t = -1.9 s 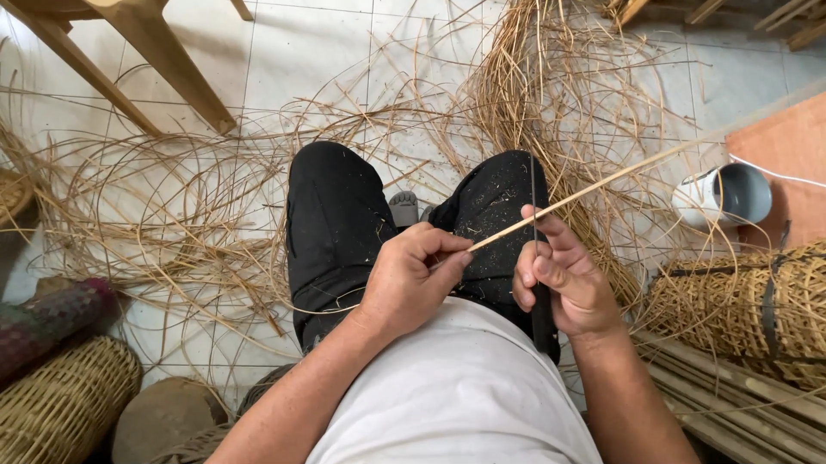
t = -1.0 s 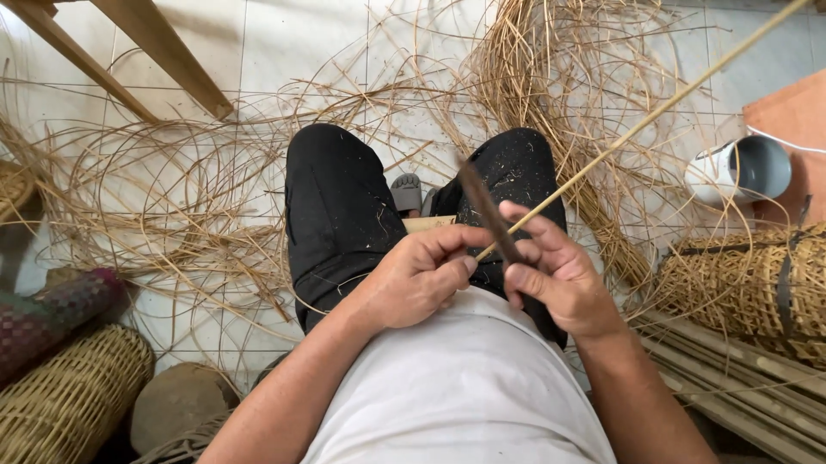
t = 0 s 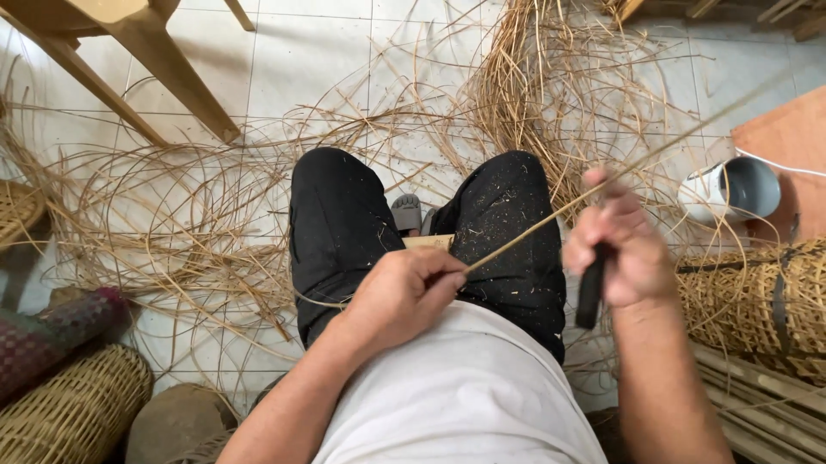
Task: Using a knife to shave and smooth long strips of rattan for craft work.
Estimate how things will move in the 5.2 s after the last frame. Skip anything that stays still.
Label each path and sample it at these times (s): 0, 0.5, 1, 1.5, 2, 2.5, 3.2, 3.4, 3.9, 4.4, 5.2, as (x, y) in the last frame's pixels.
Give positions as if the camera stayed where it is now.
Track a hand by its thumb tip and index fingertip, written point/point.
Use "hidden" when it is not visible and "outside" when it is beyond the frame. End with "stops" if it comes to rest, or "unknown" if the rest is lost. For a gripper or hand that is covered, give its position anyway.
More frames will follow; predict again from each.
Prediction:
knife with black handle: (598, 245) (481, 266) (475, 263) (467, 258) (467, 265) (469, 262) (473, 259) (471, 257) (468, 256) (485, 252) (484, 292)
long rattan strip: (503, 247) (516, 233) (511, 226) (519, 230) (524, 232) (524, 234) (528, 239) (528, 238) (521, 235) (522, 239) (509, 254)
left hand: (455, 283)/(464, 278) (468, 274)/(478, 276) (468, 273)/(479, 278) (486, 281)/(492, 285) (501, 288)/(511, 288) (493, 291)/(503, 287) (496, 288)/(507, 269) (490, 291)/(508, 256) (491, 278)/(495, 272) (493, 282)/(494, 269) (467, 288)/(477, 291)
right hand: (607, 220)/(594, 174) (499, 294)/(482, 240) (490, 291)/(481, 229) (487, 295)/(484, 226) (486, 300)/(480, 226) (490, 299)/(481, 230) (490, 298)/(487, 226) (488, 298)/(482, 228) (490, 289)/(496, 215) (498, 286)/(492, 225) (511, 293)/(488, 242)

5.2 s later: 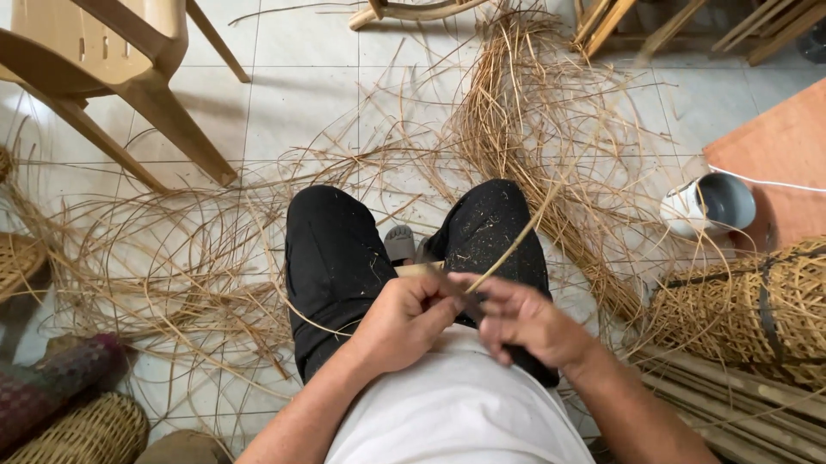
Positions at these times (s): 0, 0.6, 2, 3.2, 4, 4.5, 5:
knife with black handle: (472, 308) (473, 303) (487, 306) (561, 265) (489, 269) (474, 267) (464, 267)
long rattan strip: (493, 269) (494, 270) (485, 276) (479, 282) (479, 271) (491, 245) (485, 248)
left hand: (455, 304)/(465, 307) (465, 300)/(464, 301) (461, 296)/(467, 304) (458, 295)/(455, 294) (454, 291)/(469, 292) (467, 290)/(481, 278) (464, 293)/(476, 286)
right hand: (498, 307)/(474, 260) (500, 306)/(471, 260) (506, 305)/(478, 257) (555, 241)/(531, 200) (497, 292)/(477, 241) (484, 292)/(472, 237) (471, 304)/(463, 236)

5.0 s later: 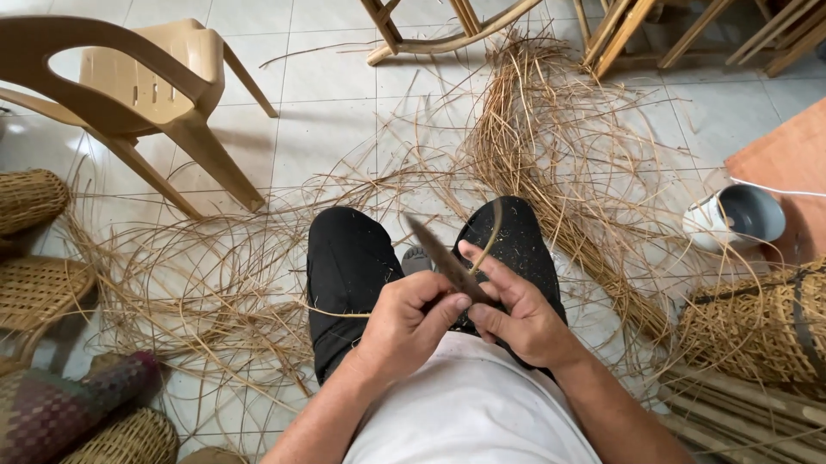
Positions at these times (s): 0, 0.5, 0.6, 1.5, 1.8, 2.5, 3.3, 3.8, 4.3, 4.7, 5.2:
knife with black handle: (462, 278) (455, 288) (455, 289) (457, 289) (455, 289) (451, 283) (453, 297) (444, 299) (454, 278) (573, 297) (459, 290)
long rattan strip: (480, 259) (480, 267) (481, 271) (475, 272) (472, 274) (474, 271) (453, 269) (461, 271) (478, 256) (454, 279) (463, 272)
left hand: (461, 303)/(472, 296) (466, 312)/(480, 292) (465, 314)/(482, 294) (472, 306)/(475, 306) (467, 301)/(475, 296) (466, 303)/(470, 298) (438, 291)/(451, 275) (443, 290)/(454, 269) (445, 289)/(457, 290) (444, 294)/(454, 284) (449, 292)/(465, 288)
right hand: (470, 315)/(461, 249) (466, 322)/(457, 248) (466, 323)/(458, 248) (468, 320)/(451, 257) (469, 318)/(460, 252) (467, 316)/(460, 251) (480, 323)/(491, 243) (469, 326)/(471, 249) (477, 307)/(460, 262) (553, 268)/(536, 216) (476, 317)/(459, 256)

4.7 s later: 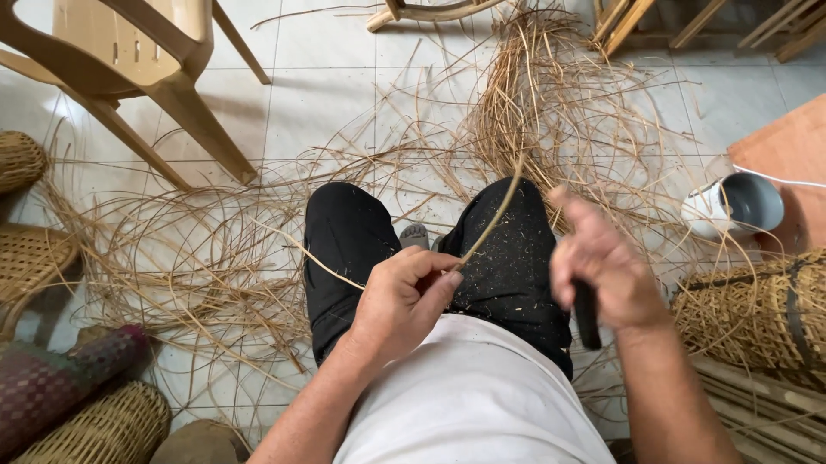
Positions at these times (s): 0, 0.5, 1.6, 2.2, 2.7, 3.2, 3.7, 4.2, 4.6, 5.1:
knife with black handle: (583, 284) (466, 273) (488, 281) (542, 270) (434, 285) (519, 308) (549, 259) (475, 287) (543, 269) (571, 255)
long rattan strip: (462, 262) (472, 255) (469, 269) (460, 261) (451, 271) (457, 272) (453, 269) (452, 279) (449, 284) (448, 275)
left hand: (451, 277)/(462, 267) (457, 275)/(474, 271) (459, 282)/(466, 278) (432, 291)/(439, 296) (433, 291)/(439, 291) (431, 294)/(436, 290) (436, 288)/(448, 287) (441, 291)/(456, 288) (439, 301)/(441, 303) (439, 290)/(445, 283)
right hand: (565, 254)/(548, 199) (483, 301)/(466, 238) (498, 292)/(480, 239) (519, 261)/(498, 208) (476, 298)/(441, 256) (504, 277)/(476, 234) (531, 234)/(509, 186) (492, 282)/(470, 235) (532, 250)/(512, 206) (554, 224)/(534, 180)

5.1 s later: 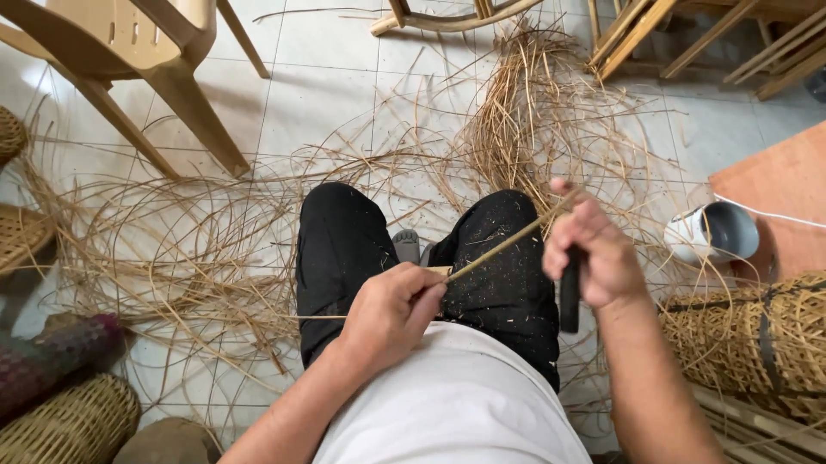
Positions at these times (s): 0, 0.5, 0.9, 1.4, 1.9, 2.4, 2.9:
knife with black handle: (570, 264) (456, 287) (461, 269) (457, 262) (454, 260) (476, 252) (455, 259)
long rattan strip: (452, 277) (467, 272) (475, 259) (476, 259) (474, 257) (457, 260) (474, 256)
left hand: (442, 291)/(447, 285) (455, 288)/(480, 284) (464, 292)/(472, 298) (468, 285)/(464, 298) (468, 284)/(470, 288) (462, 281)/(460, 268) (464, 283)/(463, 287)
right hand: (557, 233)/(539, 189) (475, 306)/(467, 241) (472, 301)/(464, 239) (468, 296)/(469, 231) (467, 294)/(480, 225) (479, 289)/(479, 224) (468, 295)/(469, 230)

